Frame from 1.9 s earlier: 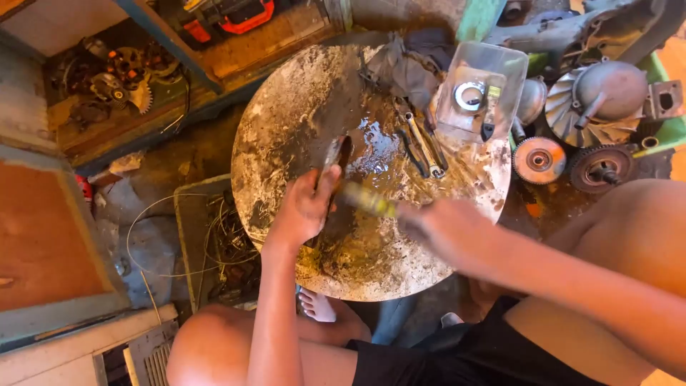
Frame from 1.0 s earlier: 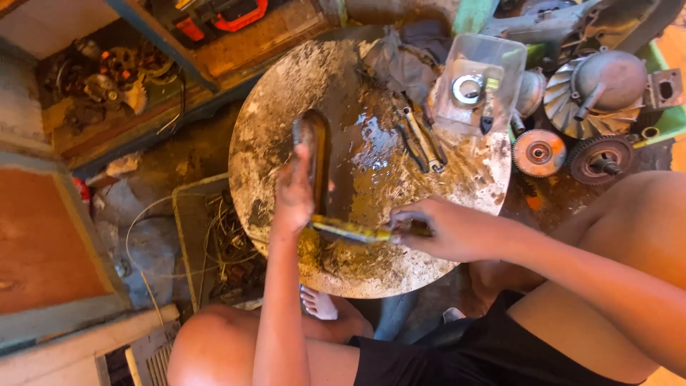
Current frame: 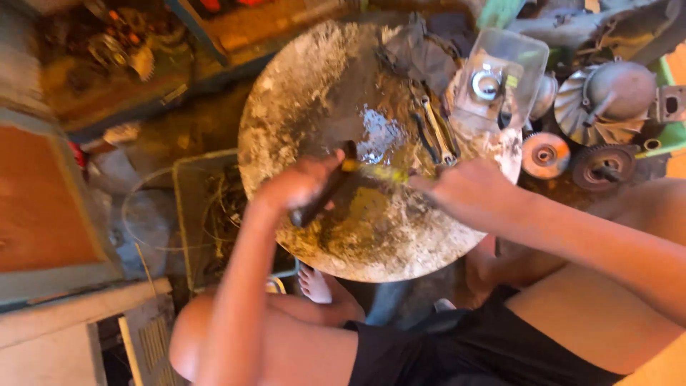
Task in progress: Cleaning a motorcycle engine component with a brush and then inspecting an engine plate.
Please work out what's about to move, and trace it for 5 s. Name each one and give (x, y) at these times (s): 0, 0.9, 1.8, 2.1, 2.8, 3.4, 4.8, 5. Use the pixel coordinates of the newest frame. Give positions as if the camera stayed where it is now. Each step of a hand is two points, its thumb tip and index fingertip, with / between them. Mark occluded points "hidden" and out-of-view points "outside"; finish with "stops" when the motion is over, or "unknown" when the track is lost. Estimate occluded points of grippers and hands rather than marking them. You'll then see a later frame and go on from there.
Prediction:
yellow wire brush with black grip: (394, 175) (409, 138) (390, 145) (370, 137) (356, 171) (339, 142) (338, 120) (334, 155)
oblong greasy metal engine plate: (325, 186) (348, 172) (346, 150) (350, 133) (320, 125) (306, 109) (314, 107) (286, 112)
left hand: (331, 193)/(338, 169) (359, 143)/(363, 146) (338, 112)/(347, 139) (339, 96)/(345, 109) (294, 99)/(334, 109) (265, 89)/(320, 87) (270, 90)/(319, 71) (226, 84)/(283, 73)
right hand: (432, 196)/(424, 189) (458, 157)/(443, 149) (429, 161)/(417, 149) (395, 169)/(386, 154) (388, 196)/(374, 177) (379, 169)/(350, 153) (376, 158)/(351, 139) (383, 200)/(350, 181)

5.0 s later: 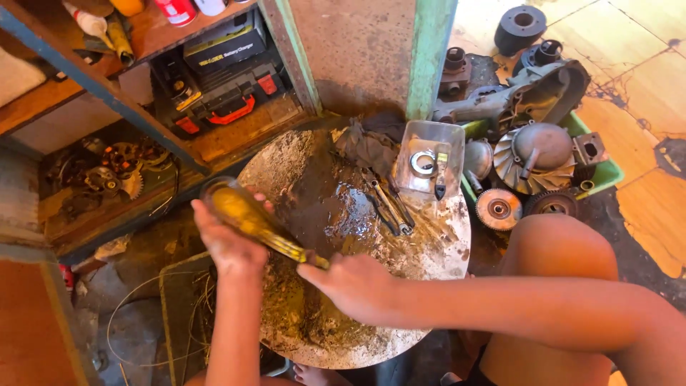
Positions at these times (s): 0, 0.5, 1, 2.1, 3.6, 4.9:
yellow wire brush with black grip: (289, 250) (287, 222) (298, 258) (300, 242) (294, 254) (297, 262)
oblong greasy metal engine plate: (247, 218) (271, 220) (259, 233) (258, 223) (262, 237) (258, 242)
left hand: (192, 205)/(241, 187) (214, 202)/(245, 185) (210, 212)/(230, 204) (200, 205)/(228, 190) (196, 228)/(231, 209) (193, 228)/(241, 206)
right hand: (340, 283)/(307, 271) (327, 252)/(294, 246) (335, 287)/(310, 272) (341, 269)/(321, 257) (326, 276)/(312, 262) (331, 285)/(314, 272)

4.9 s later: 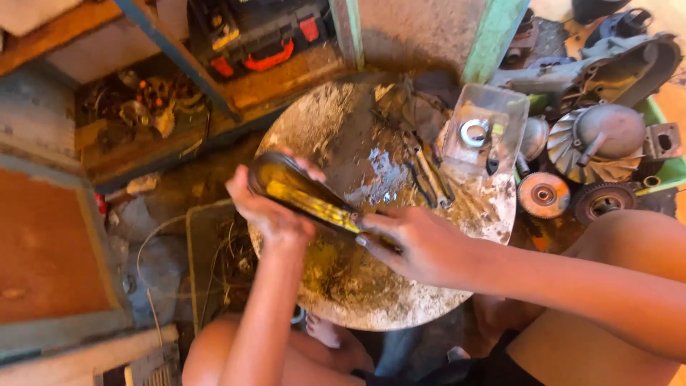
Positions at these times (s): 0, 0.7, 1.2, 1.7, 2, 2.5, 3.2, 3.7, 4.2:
yellow wire brush with black grip: (338, 219) (343, 225) (355, 228) (349, 234) (345, 229) (357, 233) (367, 226) (370, 227) (360, 206)
oblong greasy metal engine plate: (299, 193) (287, 197) (261, 186) (279, 191) (279, 187) (285, 186) (284, 182) (288, 184) (290, 189)
left hand: (235, 169)/(285, 153) (223, 168)/(277, 154) (206, 184)/(257, 145) (241, 191)/(281, 162) (271, 204)/(283, 152) (245, 175)/(288, 153) (246, 167)/(287, 150) (252, 164)/(291, 150) (256, 146)/(298, 149)
right hand: (372, 247)/(354, 231) (391, 251)/(374, 223) (403, 254)/(385, 227) (380, 250)/(375, 227) (394, 243)/(394, 215) (387, 240)/(387, 219) (407, 256)/(386, 247) (405, 249)/(392, 232) (414, 230)/(390, 226)

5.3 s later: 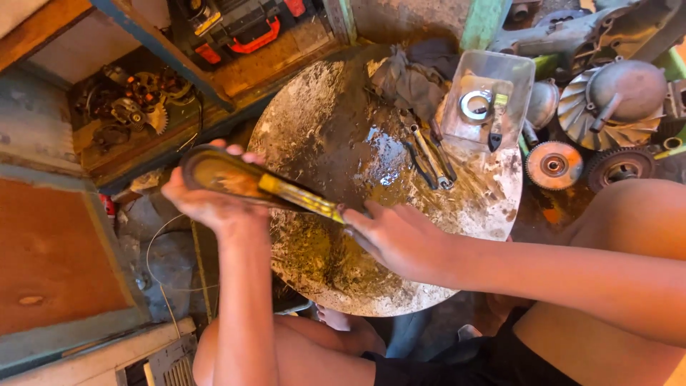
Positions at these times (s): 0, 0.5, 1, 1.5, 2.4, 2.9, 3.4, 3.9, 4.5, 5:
yellow wire brush with black grip: (327, 209) (313, 195) (328, 221) (319, 199) (330, 190) (328, 217) (329, 191) (333, 214) (337, 206) (330, 234)
oblong greasy metal engine plate: (241, 179) (284, 188) (261, 180) (291, 185) (311, 189) (290, 185) (326, 198) (302, 185) (315, 192) (286, 192)
left hand: (177, 172)/(213, 149) (220, 166)/(267, 151) (193, 159)/(244, 141) (229, 152)/(286, 141) (247, 142)/(291, 141) (222, 145)/(270, 141) (261, 157)/(314, 154) (237, 157)/(292, 149) (255, 154)/(305, 150) (227, 158)/(276, 157)
right hand: (366, 233)/(346, 219) (356, 217)/(333, 207) (369, 249)/(352, 245) (352, 231)/(341, 225) (363, 215)/(353, 209) (358, 244)/(350, 243) (359, 219)/(344, 205) (372, 242)/(354, 227) (369, 234)/(353, 223) (368, 262)/(350, 250)

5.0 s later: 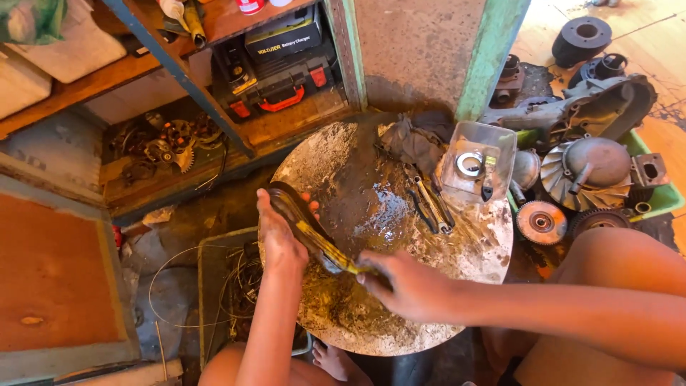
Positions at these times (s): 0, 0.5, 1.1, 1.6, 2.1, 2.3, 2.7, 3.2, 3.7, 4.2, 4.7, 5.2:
yellow wire brush with black grip: (344, 262) (341, 234) (344, 232) (343, 229) (348, 247) (343, 239) (361, 249) (358, 226) (355, 195) (349, 220) (360, 278) (355, 255)
oblong greasy metal engine plate: (304, 225) (330, 230) (317, 220) (317, 216) (309, 219) (323, 222) (314, 222) (331, 227) (340, 231) (313, 226) (312, 260) (315, 261)
left hand: (259, 191)/(298, 194) (278, 197)/(334, 190) (269, 189)/(325, 186) (268, 190)/(311, 185) (266, 189)/(310, 189) (279, 194)/(328, 191) (272, 180)/(313, 187) (283, 158)/(318, 175) (311, 176)/(340, 183) (282, 172)/(296, 188) (305, 214)/(307, 202) (304, 218)/(307, 206)
right hand: (377, 289)/(361, 279) (366, 259)/(358, 254) (383, 258)/(366, 249) (390, 261)/(364, 245) (375, 263)/(363, 257) (369, 254)/(361, 248) (391, 279)/(378, 272) (388, 258)/(378, 254) (381, 231)/(370, 228) (380, 242)/(369, 232) (389, 300)/(379, 291) (386, 276)/(372, 271)

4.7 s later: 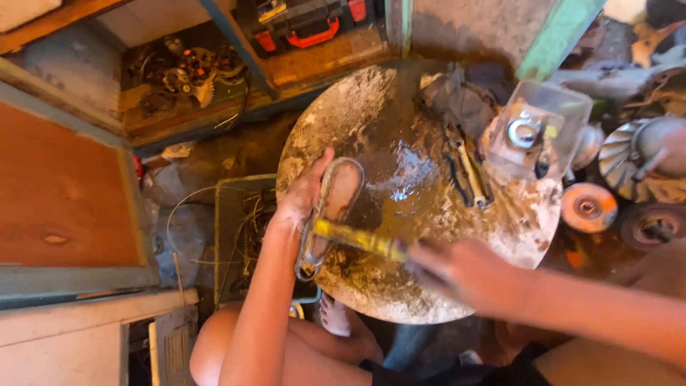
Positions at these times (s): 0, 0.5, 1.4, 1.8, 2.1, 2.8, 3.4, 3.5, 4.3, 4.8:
yellow wire brush with black grip: (386, 247) (382, 220) (397, 196) (405, 167) (402, 163) (366, 199) (361, 198) (355, 187) (392, 165) (387, 179)
oblong greasy metal engine plate: (330, 217) (334, 218) (345, 200) (372, 203) (380, 191) (342, 186) (326, 167) (343, 180) (352, 174) (352, 169)
left hand: (329, 167)/(330, 153) (327, 171)/(331, 158) (294, 141)/(341, 155) (350, 145)/(351, 176) (344, 152)/(350, 170) (308, 147)/(341, 140) (278, 139)/(328, 139) (293, 142)/(341, 143) (316, 129)/(352, 128) (306, 115)/(357, 119)
right hand: (415, 274)/(406, 263) (414, 248)/(399, 240) (421, 228)/(409, 216) (399, 208)/(414, 193) (387, 211)/(416, 177) (403, 233)/(381, 217) (397, 242)/(376, 226) (391, 224)/(371, 210) (418, 211)/(401, 196) (413, 213)/(395, 197)

